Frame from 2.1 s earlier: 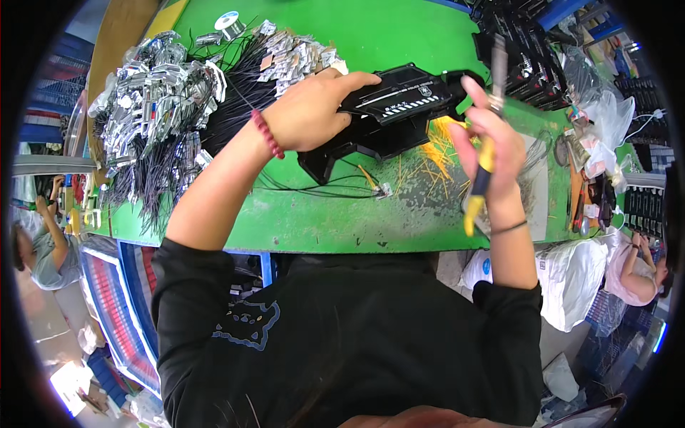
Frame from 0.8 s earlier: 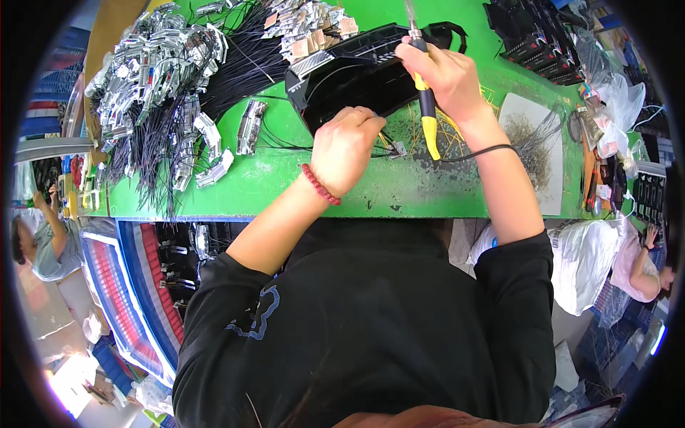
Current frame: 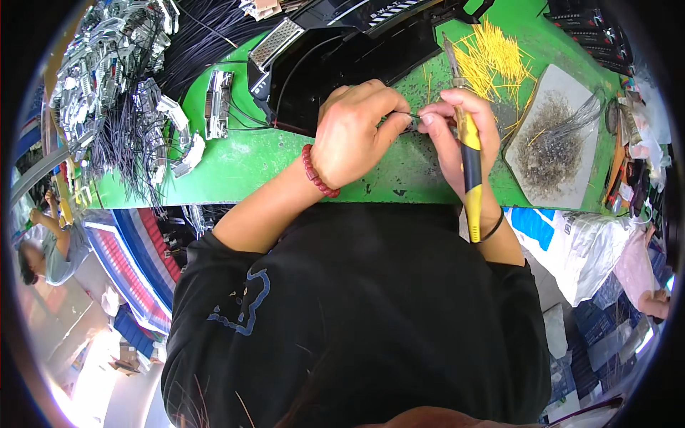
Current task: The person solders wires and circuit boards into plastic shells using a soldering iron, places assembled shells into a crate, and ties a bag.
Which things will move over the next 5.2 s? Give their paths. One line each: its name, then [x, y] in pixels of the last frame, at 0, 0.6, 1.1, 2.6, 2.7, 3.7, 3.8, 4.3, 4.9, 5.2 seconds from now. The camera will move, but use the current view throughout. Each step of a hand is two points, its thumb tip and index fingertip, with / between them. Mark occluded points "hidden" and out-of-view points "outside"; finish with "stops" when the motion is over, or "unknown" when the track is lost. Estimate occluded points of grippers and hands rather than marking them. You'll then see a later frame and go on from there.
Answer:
yellow and black soldering iron: [469, 139] [482, 147] [475, 145] [480, 151] [477, 146] [461, 136] [470, 136] [435, 136] [457, 140] [558, 189]
right hand: [425, 117]/[440, 94] [437, 124]/[462, 100] [429, 122]/[446, 95] [443, 117]/[455, 99] [434, 116]/[450, 91] [418, 116]/[428, 84] [432, 114]/[442, 87] [413, 123]/[415, 98] [429, 119]/[440, 93] [574, 190]/[555, 148]

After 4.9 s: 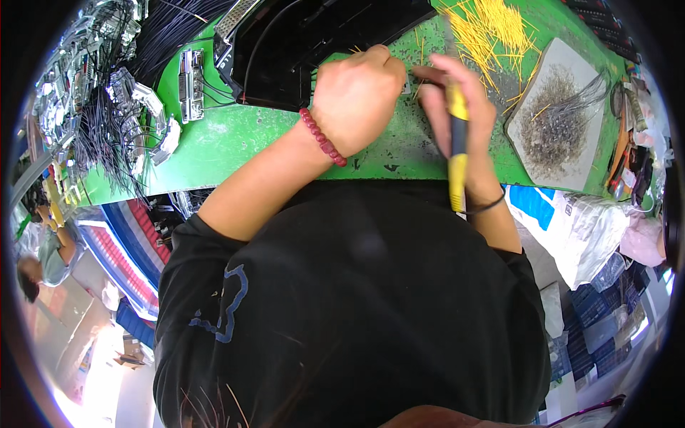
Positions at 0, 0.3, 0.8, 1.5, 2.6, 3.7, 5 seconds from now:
yellow and black soldering iron: [457, 111] [566, 172] [572, 188] [571, 180] [488, 140] stops
right hand: [425, 88]/[438, 59] [583, 175]/[563, 127] [570, 170]/[574, 169] [566, 161]/[570, 159] [466, 123]/[474, 111] [467, 117]/[480, 113] [472, 121]/[478, 111]

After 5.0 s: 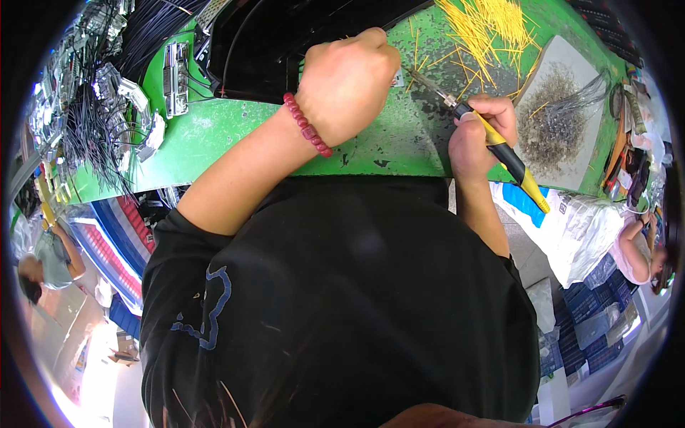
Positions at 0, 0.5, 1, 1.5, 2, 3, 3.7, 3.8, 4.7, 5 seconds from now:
yellow and black soldering iron: [485, 134] [485, 132] [482, 135] [479, 133] [486, 135] [456, 117] [432, 109] [430, 110] [431, 112] [435, 115]
left hand: [382, 67]/[378, 71] [383, 68]/[376, 72] [388, 65]/[380, 71] [385, 64]/[378, 70] [387, 64]/[379, 72] [378, 72]/[381, 66] [336, 105]/[348, 58] [348, 98]/[366, 45] [395, 93]/outside [421, 53]/[446, 34]
right hand: [466, 116]/[473, 105] [466, 118]/[473, 105] [458, 115]/[472, 111] [456, 116]/[466, 108] [465, 123]/[473, 112] [425, 74]/[432, 65] [413, 87]/[414, 80] [411, 88]/[412, 81] [413, 92]/[410, 81] [418, 91]/[416, 78]

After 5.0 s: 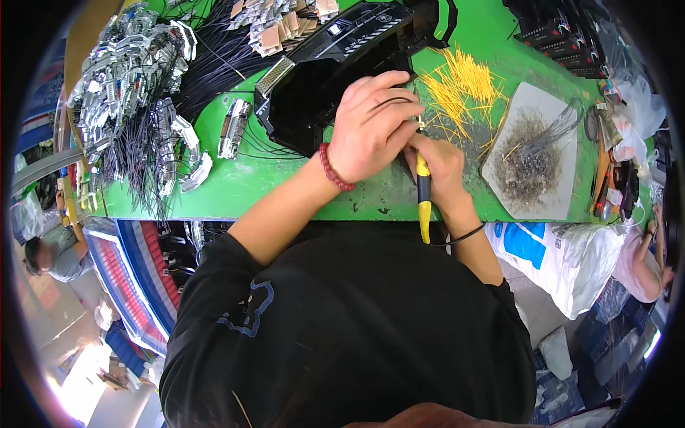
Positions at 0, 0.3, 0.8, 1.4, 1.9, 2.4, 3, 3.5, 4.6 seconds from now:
yellow and black soldering iron: [423, 169] [425, 168] [441, 163] [453, 162] [456, 155] [450, 151] [449, 152] [449, 164] [470, 180]
left hand: [407, 121]/[420, 105] [412, 123]/[418, 108] [392, 127]/[389, 126] [402, 155]/[397, 147] [400, 158]/[399, 154] [400, 163]/[397, 160] [399, 164]/[398, 162] [398, 159]/[396, 156] [388, 142]/[387, 139]
right hand: [410, 151]/[407, 141] [410, 152]/[409, 141] [419, 141]/[420, 132] [415, 148]/[435, 127] [419, 157]/[440, 122] [418, 159]/[431, 121] [418, 166]/[426, 121] [406, 173]/[433, 129] [471, 173]/[450, 142]

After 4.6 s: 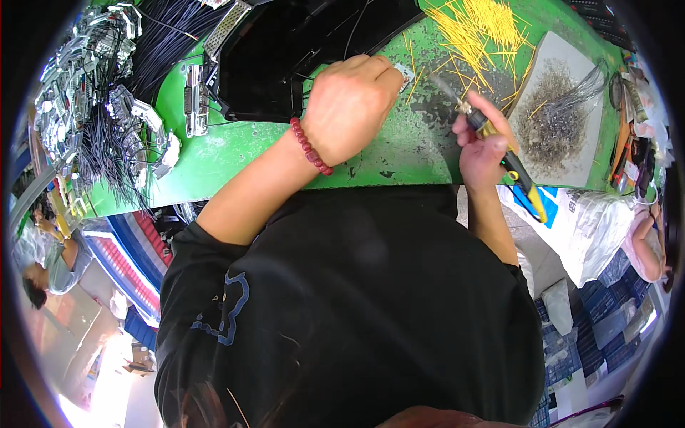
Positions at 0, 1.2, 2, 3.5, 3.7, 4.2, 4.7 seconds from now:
yellow and black soldering iron: [493, 141] [488, 153] [479, 152] [485, 147] [471, 129] [469, 110] [581, 124]
black plastic shell: [305, 43] [305, 43] [305, 43] [305, 43] [305, 43] outside outside
small circuit board with black and yellow wires: [405, 75] [406, 81] hidden hidden [408, 82] [389, 80] [523, 67]
chrome light piece with wires: [195, 100] [195, 100] [195, 100] [195, 100] [195, 100] [195, 100] [259, 18]
left hand: [388, 90]/[387, 87] [388, 86]/[390, 79] [386, 86]/[392, 83] [392, 84]/[390, 81] [388, 82]/[388, 78] [358, 93]/[372, 55] [327, 108]/[359, 67]
right hand: [497, 135]/[466, 92] [469, 135]/[474, 123] [449, 133]/[461, 122] [455, 116]/[464, 95] [433, 101]/[444, 86] [395, 92]/[440, 53] [530, 70]/[583, 56]

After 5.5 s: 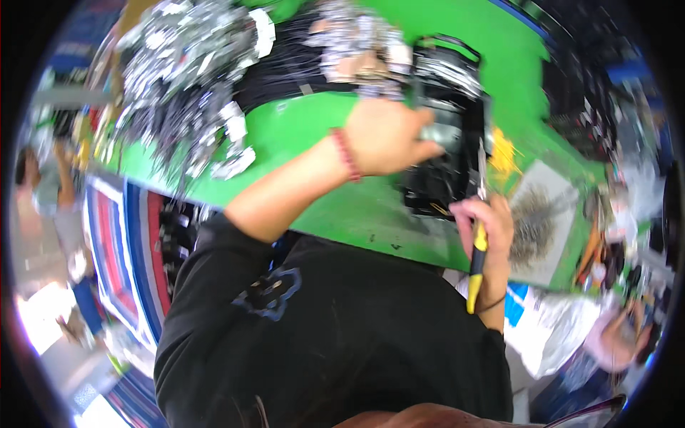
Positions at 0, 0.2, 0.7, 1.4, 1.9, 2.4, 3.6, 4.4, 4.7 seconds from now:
yellow and black soldering iron: [479, 233] [490, 250] [517, 229] [482, 190] [473, 204] [471, 215] [463, 211] [461, 229] [468, 220]
black plastic shell: [447, 131] [451, 132] [278, 134] [169, 313] [217, 333] [247, 325] hidden hidden hidden
small circuit board with black and yellow wires: [393, 224] [362, 234] [291, 256] hidden hidden hidden hidden hidden hidden
chrome light piece with wires: [447, 75] [454, 72] [240, 15] [189, 270] [195, 313] [226, 309] hidden hidden hidden
small circuit board with one black wire: hidden hidden hidden hidden hidden hidden [336, 72] [436, 208] [441, 193]
left hand: [426, 145]/[416, 121] [437, 141]/[430, 135] [190, 166]/[175, 127] [154, 327]/[150, 326] [211, 346]/[206, 346] [246, 330]/[240, 329] [342, 70]/[341, 61] [427, 210]/[431, 190] [372, 192]/[376, 185]
right hand: [458, 207]/[463, 204] [467, 220]/[475, 204] [509, 201]/[526, 181] [464, 167]/[466, 147] [448, 176]/[448, 156] [448, 189]/[454, 167] [445, 197]/[450, 182] [427, 222]/[449, 198] [439, 202]/[456, 185]

